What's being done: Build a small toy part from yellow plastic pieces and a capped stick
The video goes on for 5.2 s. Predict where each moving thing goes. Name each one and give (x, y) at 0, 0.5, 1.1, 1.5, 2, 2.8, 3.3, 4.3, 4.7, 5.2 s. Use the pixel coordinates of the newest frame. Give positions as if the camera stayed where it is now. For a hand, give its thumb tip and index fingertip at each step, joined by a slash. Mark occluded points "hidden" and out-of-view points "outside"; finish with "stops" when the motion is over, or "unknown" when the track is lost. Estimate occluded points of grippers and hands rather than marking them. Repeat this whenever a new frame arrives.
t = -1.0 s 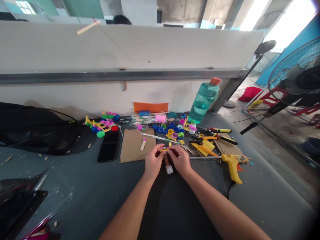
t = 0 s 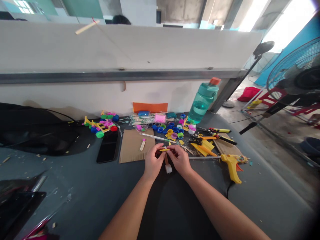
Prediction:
white-capped wooden stick with yellow crosspiece: (166, 161) (167, 162) (168, 164) (169, 162) (167, 161) (141, 140) (133, 144) stops
left hand: (164, 152)/(163, 145) (164, 154)/(164, 145) (163, 154)/(166, 145) (165, 154)/(165, 145) (154, 155)/(157, 143) (147, 156)/(145, 147) (147, 155)/(143, 146) (144, 144)/(163, 140) (147, 142)/(165, 139) (151, 144)/(155, 140)
right hand: (169, 151)/(166, 149) (168, 151)/(164, 151) (168, 151)/(164, 153) (172, 150)/(170, 143) (187, 142)/(186, 138) (147, 152)/(149, 152) unknown

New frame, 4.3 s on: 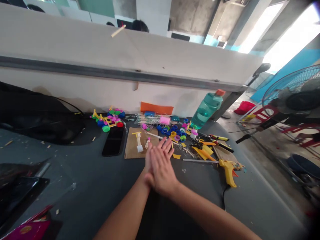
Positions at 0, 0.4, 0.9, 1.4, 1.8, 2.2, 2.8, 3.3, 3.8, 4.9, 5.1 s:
flat yellow strip: (176, 156) (176, 156) (176, 156) (176, 156) (176, 156) (176, 149) (178, 152) (182, 150) (182, 152) stops
left hand: (152, 142)/(169, 139) (156, 140)/(172, 139) (159, 141)/(162, 139) (159, 143)/(161, 141) (165, 144)/(164, 154) (175, 151)/(175, 148) (170, 148)/(171, 154) (167, 145)/(167, 148) (178, 156)/(178, 153) stops
right hand: (149, 167)/(151, 149) (171, 136)/(170, 128) (171, 177)/(164, 167) (158, 196)/(157, 170) (182, 149)/(177, 145) (178, 154)/(179, 159) (184, 155)/(180, 156) (189, 153)/(185, 152) (189, 154)/(184, 152) (188, 154)/(188, 155) (187, 154)/(187, 155)

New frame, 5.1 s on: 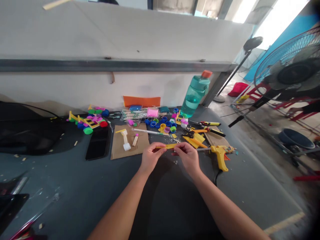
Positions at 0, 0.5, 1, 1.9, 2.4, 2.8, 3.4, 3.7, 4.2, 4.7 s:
flat yellow strip: (170, 146) (169, 147) (170, 148) (169, 148) (164, 148) stops

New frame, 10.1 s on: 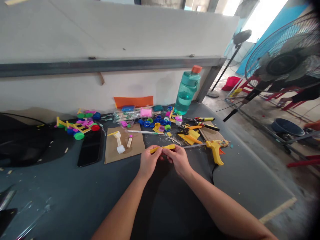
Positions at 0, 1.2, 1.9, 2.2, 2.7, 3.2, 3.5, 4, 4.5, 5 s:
flat yellow strip: (163, 148) (168, 145) (169, 145) (167, 146) (162, 147) (159, 144) (165, 148) (167, 147) (172, 144) (169, 147)
left hand: (162, 148)/(162, 150) (160, 146)/(158, 151) (160, 147)/(160, 149) (162, 148)/(162, 146) (161, 149)/(159, 151) (158, 147)/(156, 149) (164, 150)/(162, 152) (161, 151)/(160, 152) (156, 148)/(156, 149) (158, 145)/(159, 147)
right hand: (163, 149)/(165, 151) (168, 146)/(171, 150) (168, 146)/(171, 149) (168, 147)/(170, 150) (167, 148)/(170, 151) (172, 145)/(173, 147) (164, 150)/(166, 152) (167, 149)/(169, 152) (171, 146)/(173, 149) (166, 148)/(168, 150)

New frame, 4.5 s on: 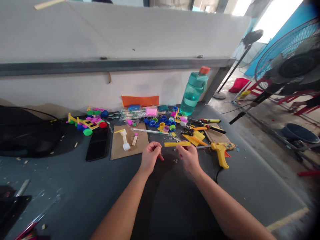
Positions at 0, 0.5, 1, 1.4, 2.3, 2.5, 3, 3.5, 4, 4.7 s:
white-capped wooden stick with yellow crosspiece: (125, 139) (125, 139) (125, 139) (125, 139) (125, 139) (139, 138) (166, 149) (163, 152) (166, 148) (167, 149)
flat yellow strip: (178, 144) (174, 147) (174, 147) (173, 146) (178, 143) (181, 141) (186, 139) (177, 146) (170, 148) (166, 151)
left hand: (161, 147)/(161, 148) (164, 144)/(164, 146) (168, 149)/(167, 148) (166, 146)/(165, 150) (132, 145)/(122, 139) (139, 144)/(136, 136) (163, 155)/(164, 146) (165, 154)/(162, 149) (160, 150)/(160, 153) (159, 148)/(159, 151)
right hand: (176, 145)/(178, 149) (171, 148)/(173, 150) (170, 148)/(171, 149) (173, 145)/(174, 150) (177, 141)/(179, 146) (180, 140)/(181, 145) (187, 138)/(189, 138) (177, 145)/(179, 147) (174, 147)/(174, 148) (171, 152)/(169, 153)

